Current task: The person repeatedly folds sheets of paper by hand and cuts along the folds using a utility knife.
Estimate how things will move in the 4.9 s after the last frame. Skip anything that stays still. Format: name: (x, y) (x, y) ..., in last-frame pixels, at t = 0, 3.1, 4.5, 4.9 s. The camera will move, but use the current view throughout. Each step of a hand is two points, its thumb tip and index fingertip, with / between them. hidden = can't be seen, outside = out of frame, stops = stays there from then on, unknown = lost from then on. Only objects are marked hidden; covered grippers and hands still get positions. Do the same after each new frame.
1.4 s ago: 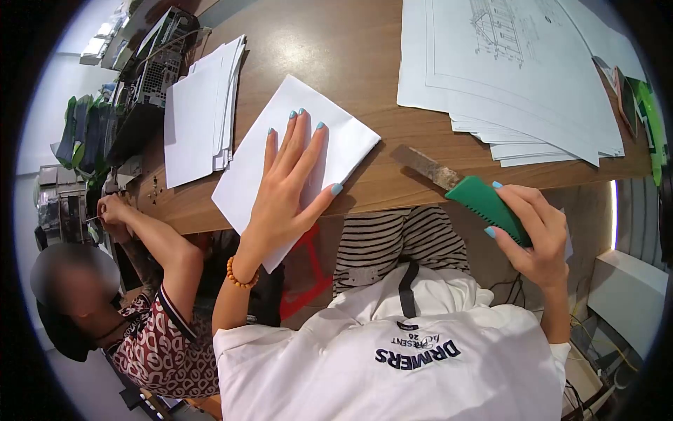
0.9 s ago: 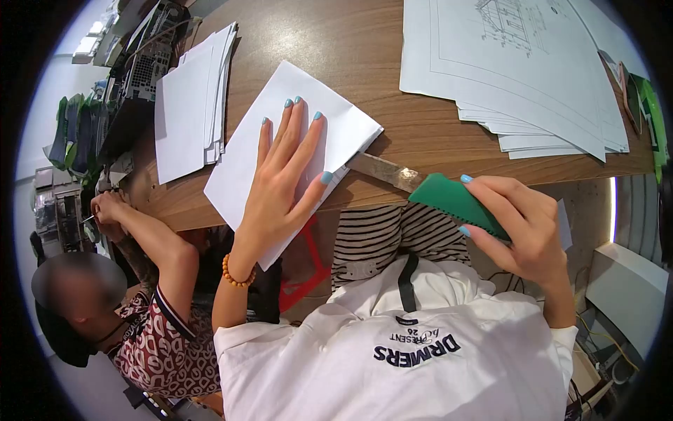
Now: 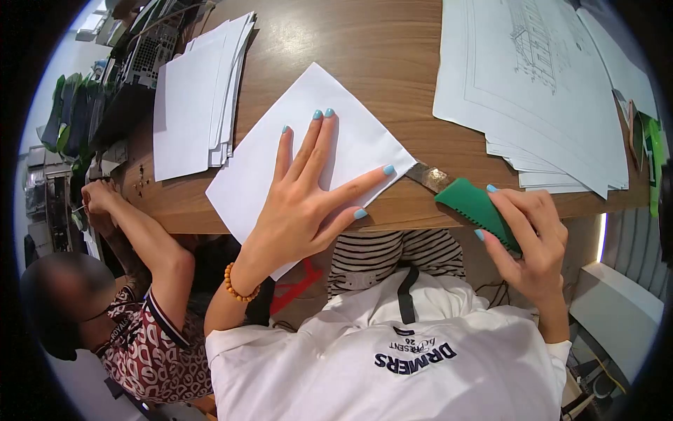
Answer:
green-handled utility knife: (452, 193) hidden (495, 223) (472, 220)
folded white paper sheets: (309, 165) (303, 174) (286, 170) (296, 166)
left hand: (346, 207)/(378, 173) (366, 215)/(360, 164) (345, 215)/(351, 155) (351, 220)/(364, 167)
right hand: (488, 229)/(495, 192) (83, 197)/(81, 193) (513, 268)/(531, 232) (502, 263)/(515, 227)

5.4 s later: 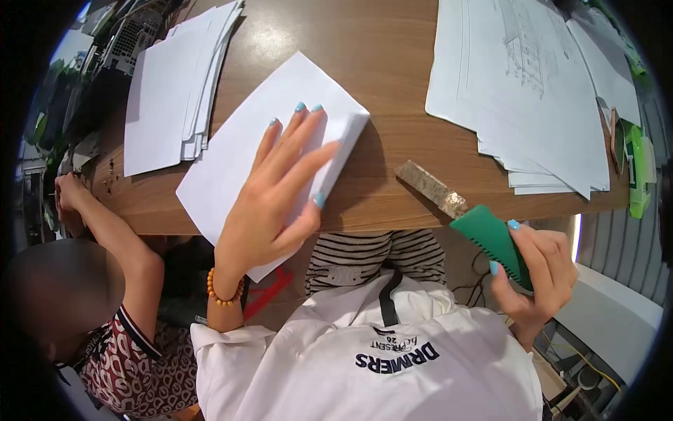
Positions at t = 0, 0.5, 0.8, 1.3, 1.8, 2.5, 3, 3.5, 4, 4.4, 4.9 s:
green-handled utility knife: (470, 219) (472, 227) (472, 215) (467, 226) (463, 224) (465, 226) (462, 226) (467, 228) (448, 253) (440, 253) (438, 252)
folded white paper sheets: (273, 158) (286, 162) (289, 160) (293, 162) (298, 162) (305, 166) (303, 162) (302, 163) (303, 169) stops
left hand: (306, 203)/(335, 151) (310, 197)/(343, 163) (314, 204)/(339, 161) (313, 207)/(340, 162) (322, 206)/(341, 157) (338, 228)/(340, 163) (323, 214)/(338, 162) (334, 217)/(338, 161) (326, 218)/(341, 166) (320, 218)/(341, 166) unknown
right hand: (501, 262)/(515, 226) (502, 270)/(521, 236) (517, 281)/(531, 230) (518, 297)/(537, 254) (501, 275)/(523, 250) (519, 289)/(518, 246) (511, 284)/(511, 235) (515, 287)/(516, 236) (494, 298)/(493, 253) (485, 300)/(485, 255) (485, 300)/(486, 253)

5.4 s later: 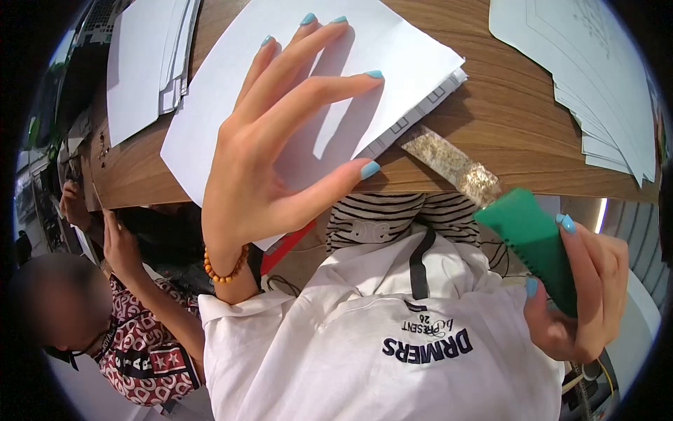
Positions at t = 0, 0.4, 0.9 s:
green-handled utility knife: (505, 209) (502, 140) (509, 141)
folded white paper sheets: (303, 98) (314, 94) (301, 81)
left hand: (341, 165)/(361, 85) (366, 167)/(364, 92) (372, 167)/(382, 106)
right hand: (551, 280)/(573, 224) (536, 209)/(562, 167) (544, 194)/(569, 150)

